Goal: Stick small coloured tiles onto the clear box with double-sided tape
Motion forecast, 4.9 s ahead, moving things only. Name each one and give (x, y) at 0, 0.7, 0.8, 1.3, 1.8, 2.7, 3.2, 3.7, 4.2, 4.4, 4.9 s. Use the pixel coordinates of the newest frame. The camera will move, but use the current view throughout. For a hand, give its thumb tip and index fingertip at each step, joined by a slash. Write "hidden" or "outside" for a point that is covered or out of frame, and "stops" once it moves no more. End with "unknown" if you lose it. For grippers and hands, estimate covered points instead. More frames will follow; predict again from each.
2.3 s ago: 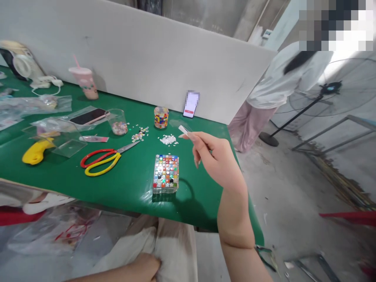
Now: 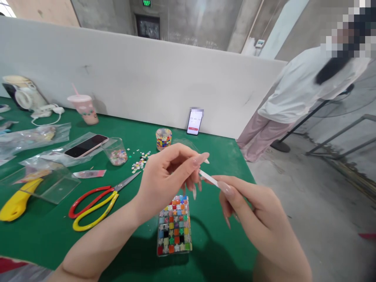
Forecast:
white double-sided tape roll: (210, 180) (217, 182) (217, 181) (212, 176) (211, 179) (205, 187) (207, 190) (212, 199) stops
small red tile: hidden hidden hidden hidden hidden hidden (213, 184) (223, 178) (213, 183) stops
left hand: (201, 157)/(201, 168) (209, 175)/(210, 176) (212, 178)/(212, 178) (211, 175)/(218, 145) (215, 174)/(226, 161) (199, 163)/(202, 149) (220, 172)/(211, 154) (207, 197)/(213, 200) (201, 195)/(203, 210) stops
right hand: (222, 186)/(206, 194) (223, 189)/(202, 185) (225, 191)/(203, 185) (225, 190)/(212, 198) (220, 187)/(216, 206) (200, 179)/(197, 174) (213, 180)/(196, 178) (227, 175)/(213, 171) (214, 182)/(203, 179) (211, 181)/(203, 178) (220, 180)/(204, 180)

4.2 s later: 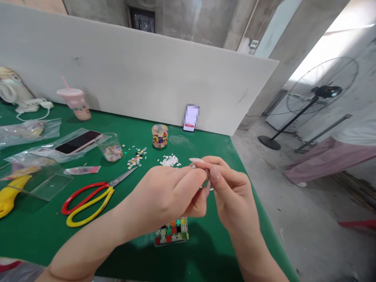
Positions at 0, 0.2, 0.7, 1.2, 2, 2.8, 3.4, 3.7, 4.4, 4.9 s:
small red tile: (209, 171) (208, 169) (210, 171) (211, 173) (211, 172) (215, 176) stops
left hand: (197, 182)/(199, 197) (196, 181)/(197, 198) (197, 181)/(197, 197) (198, 184)/(200, 197) (195, 182)/(196, 196) (195, 186)/(193, 204) (194, 187)/(190, 203) (196, 188)/(192, 205) (195, 186)/(195, 205) (197, 184)/(195, 201)
right hand: (209, 169)/(199, 166) (206, 169)/(199, 166) (215, 168)/(200, 168) (216, 167)/(200, 168) (214, 166)/(201, 166) (219, 167)/(202, 171) stops

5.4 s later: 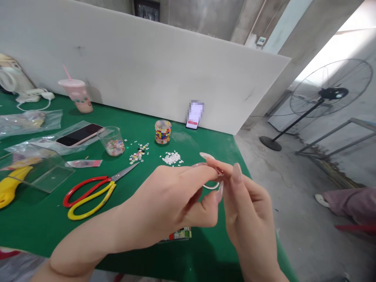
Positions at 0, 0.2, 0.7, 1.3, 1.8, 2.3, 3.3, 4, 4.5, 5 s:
small red tile: (222, 173) (220, 173) (218, 171) (218, 171) (215, 171) (216, 170) (217, 170) (220, 166) (215, 164) (201, 162)
left hand: (202, 187)/(211, 190) (201, 186)/(197, 198) (195, 185)/(187, 200) (195, 183)/(190, 201) (194, 183)/(186, 198) (197, 182)/(189, 199) (195, 181)/(189, 198) (193, 177)/(187, 195) (172, 141)/(177, 143) (197, 171)/(207, 156)
right hand: (230, 172)/(209, 163) (224, 179)/(210, 161) (215, 186)/(208, 161) (217, 188)/(208, 162) (215, 188)/(204, 161) (215, 188)/(205, 161) (220, 182)/(209, 160) (226, 172)/(208, 160) (222, 166)/(205, 158) (207, 163)/(191, 162)

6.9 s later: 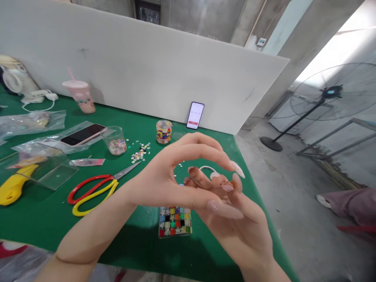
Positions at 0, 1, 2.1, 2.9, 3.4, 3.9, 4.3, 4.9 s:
small red tile: (227, 186) (233, 189) (163, 190) (165, 192) hidden hidden hidden hidden
left hand: (228, 206)/(241, 178) (221, 191)/(249, 190) (146, 161)/(149, 169) (164, 194)/(155, 199) (167, 192)/(157, 198) (167, 190)/(155, 192) (168, 185)/(162, 184) (171, 186)/(167, 185)
right hand: (227, 179)/(218, 186) (234, 182)/(227, 186) (162, 192)/(158, 189) (183, 176)/(172, 175) (181, 178)/(168, 179) (181, 178)/(169, 177) (181, 177)/(170, 177) (185, 177)/(172, 176)

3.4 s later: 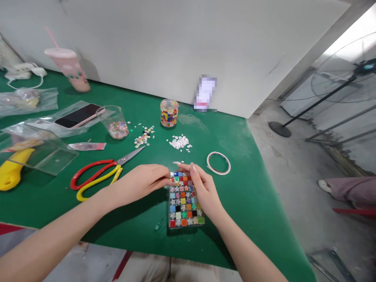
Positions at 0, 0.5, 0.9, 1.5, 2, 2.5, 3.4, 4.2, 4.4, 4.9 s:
white double-sided tape roll: (219, 163) (219, 163) (219, 163) (219, 163) (218, 162) (220, 160) (223, 162) (223, 161) (230, 144) (244, 133)
left hand: (175, 181)/(164, 186) (175, 179)/(161, 181) (177, 174)/(169, 171) (179, 175)/(175, 173) (140, 135)/(149, 148) (135, 139)/(129, 137) (147, 133)/(145, 130) (159, 126)/(158, 128) (184, 124)/(181, 129) (237, 136)/(249, 119)
right hand: (191, 167)/(176, 166) (191, 167)/(176, 165) (192, 166)/(178, 164) (196, 165)/(180, 163) (208, 163)/(211, 161) (212, 168)/(214, 166) (211, 170)/(213, 168) (221, 163)/(218, 168) (239, 148)/(228, 157) (284, 148)/(257, 161)

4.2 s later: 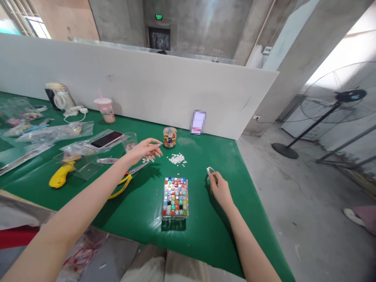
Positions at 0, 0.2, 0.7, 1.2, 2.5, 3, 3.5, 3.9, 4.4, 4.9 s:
white double-sided tape roll: (210, 172) (207, 155) (197, 144) (198, 149) (202, 152) (204, 152) (203, 152) (203, 152) (203, 153) (214, 140)
small pale tile: hidden hidden (188, 136) (190, 150) (198, 157) (200, 157) (199, 158) (199, 159) (200, 158) (137, 123)
left hand: (161, 145)/(161, 146) (175, 142)/(174, 146) (189, 146)/(191, 139) (192, 157)/(194, 148) (195, 160)/(197, 156) (195, 159)/(198, 158) (196, 162)/(198, 158) (195, 160)/(198, 160) (197, 153)/(200, 149) (145, 109)/(143, 106)
right hand: (207, 173)/(207, 178) (209, 157)/(207, 165) (208, 150)/(202, 158) (207, 156)/(200, 162) (204, 159)/(201, 167) (205, 159)/(204, 170) (205, 160)/(202, 170) (205, 161)/(203, 172) (203, 158)/(201, 169) (212, 146)/(206, 154)

